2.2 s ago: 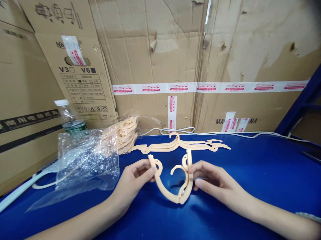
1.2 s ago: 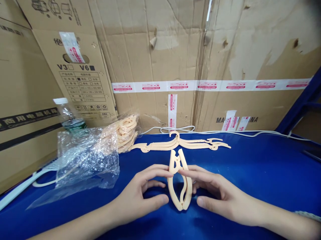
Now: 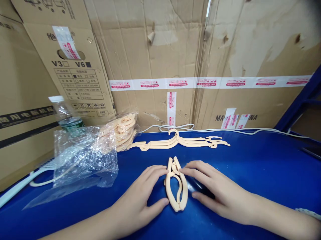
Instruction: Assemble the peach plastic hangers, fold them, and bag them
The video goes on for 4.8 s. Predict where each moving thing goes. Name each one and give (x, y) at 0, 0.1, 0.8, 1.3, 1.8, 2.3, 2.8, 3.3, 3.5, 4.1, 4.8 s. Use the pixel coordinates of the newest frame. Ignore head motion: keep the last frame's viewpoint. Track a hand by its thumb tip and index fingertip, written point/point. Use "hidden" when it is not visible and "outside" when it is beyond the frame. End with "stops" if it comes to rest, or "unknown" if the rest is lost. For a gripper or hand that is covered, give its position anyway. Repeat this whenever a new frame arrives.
peach folding plastic hanger: (176, 185) (176, 185) (175, 183) (175, 183) (175, 183) (175, 184) (172, 181) (169, 175) (168, 173) (165, 172) (165, 172)
left hand: (167, 200)/(175, 174) (167, 199)/(173, 178) (166, 196)/(171, 182) (163, 196)/(171, 180) (162, 197)/(171, 180) (163, 201)/(173, 187) (166, 212)/(182, 203) (163, 209)/(180, 198) (163, 207)/(180, 196) (161, 202)/(176, 192) (159, 200)/(173, 191)
right hand: (195, 194)/(177, 172) (195, 190)/(178, 176) (195, 191)/(178, 182) (196, 182)/(186, 179) (197, 182)/(186, 180) (198, 194)/(183, 191) (198, 196)/(178, 183) (196, 201)/(178, 176) (197, 189)/(183, 171) (206, 157)/(199, 145) (209, 153)/(201, 145)

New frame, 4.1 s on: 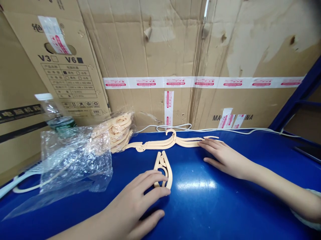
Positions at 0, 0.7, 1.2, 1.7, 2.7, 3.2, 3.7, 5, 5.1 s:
peach folding plastic hanger: (175, 143) (177, 144) (178, 146) (176, 139) (174, 149) (176, 154) (178, 158) (178, 152) (178, 152)
left hand: (158, 207)/(173, 196) (156, 205)/(170, 195) (154, 195)/(166, 188) (154, 187)/(161, 181) (149, 164)/(148, 152) (149, 162)/(151, 163) (148, 163)/(152, 165) (147, 162)/(152, 162) (147, 161)/(152, 162)
right hand: (204, 157)/(196, 145) (206, 154)/(198, 145) (206, 151)/(205, 154) (210, 145)/(213, 147) (209, 162)/(207, 162) (217, 156)/(209, 153) (229, 156)/(212, 151) (215, 155)/(212, 143) (215, 155)/(211, 146)

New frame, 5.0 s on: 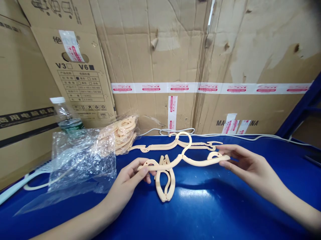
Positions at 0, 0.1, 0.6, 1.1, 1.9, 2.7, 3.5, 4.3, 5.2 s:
peach folding plastic hanger: (182, 157) (182, 156) (184, 162) (187, 178) (178, 189) (182, 189) (186, 193) (191, 196) (189, 189)
left hand: (151, 165)/(155, 166) (151, 164)/(156, 165) (155, 168)/(155, 173) (156, 170)/(155, 176) (163, 175)/(164, 179) (164, 193)/(170, 187) (164, 207)/(177, 183) (168, 231)/(185, 191) (166, 210)/(180, 184)
right hand: (219, 161)/(216, 149) (219, 161)/(215, 152) (220, 157)/(213, 150) (217, 162)/(218, 161) (217, 210)/(192, 185) (218, 212)/(193, 183) (219, 213)/(196, 191) (222, 226)/(196, 189) (221, 230)/(198, 201)

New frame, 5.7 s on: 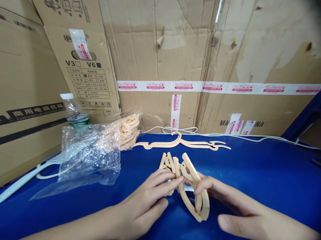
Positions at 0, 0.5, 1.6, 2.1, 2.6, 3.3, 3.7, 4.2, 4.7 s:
peach folding plastic hanger: (192, 188) (192, 194) (187, 185) (187, 184) (188, 179) (186, 174) stops
left hand: (166, 201)/(183, 179) (166, 213)/(186, 182) (164, 198)/(176, 190) (166, 203)/(177, 198) (168, 206)/(179, 202) (166, 204)/(179, 197) (166, 203)/(178, 199) (162, 194)/(174, 196) (154, 174)/(157, 160)
right hand: (216, 219)/(195, 196) (214, 219)/(193, 188) (210, 228)/(183, 205) (206, 222)/(181, 196) (203, 210)/(187, 182) (206, 219)/(187, 200) (206, 222)/(185, 199) (207, 219)/(184, 198) (209, 184)/(198, 179)

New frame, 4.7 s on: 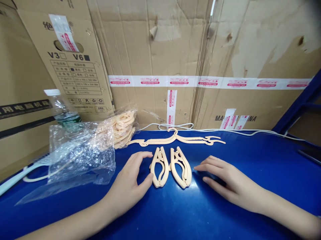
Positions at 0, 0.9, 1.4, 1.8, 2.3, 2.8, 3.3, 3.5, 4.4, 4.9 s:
peach folding plastic hanger: (176, 137) (176, 137) (176, 137) (176, 137) (176, 138) (179, 143) (185, 132) (187, 127) (175, 146) (176, 149)
left hand: (150, 171)/(153, 157) (147, 174)/(153, 166) (147, 173)/(153, 166) (148, 173)/(153, 168) (148, 174)/(154, 168) (149, 174)/(154, 169) (149, 172)/(155, 161) (148, 165)/(146, 146) (149, 160)/(152, 153) (149, 161)/(153, 156)
right hand: (205, 178)/(194, 173) (204, 182)/(192, 179) (209, 160)/(202, 159) (208, 157)/(200, 145) (205, 161)/(200, 142) (207, 155)/(202, 152) (213, 148)/(211, 148) (216, 147)/(214, 146) (211, 158)/(202, 153) (218, 154)/(207, 152)

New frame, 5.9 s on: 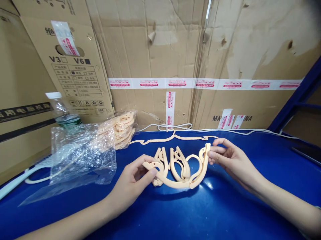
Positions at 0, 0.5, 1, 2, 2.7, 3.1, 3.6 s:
peach folding plastic hanger: (185, 175) (178, 179) (180, 181) (181, 174) (182, 172) (181, 184) (199, 165)
left hand: (158, 168)/(158, 167) (160, 172)/(161, 168) (162, 173)/(163, 160) (161, 196)/(172, 168) (162, 197)/(171, 168) (159, 205)/(174, 173) (161, 197)/(178, 182)
right hand: (208, 152)/(211, 146) (203, 185)/(192, 178) (205, 201)/(186, 176) (209, 216)/(187, 171) (206, 205)/(185, 173) (208, 207)/(188, 181) (201, 164)/(194, 163)

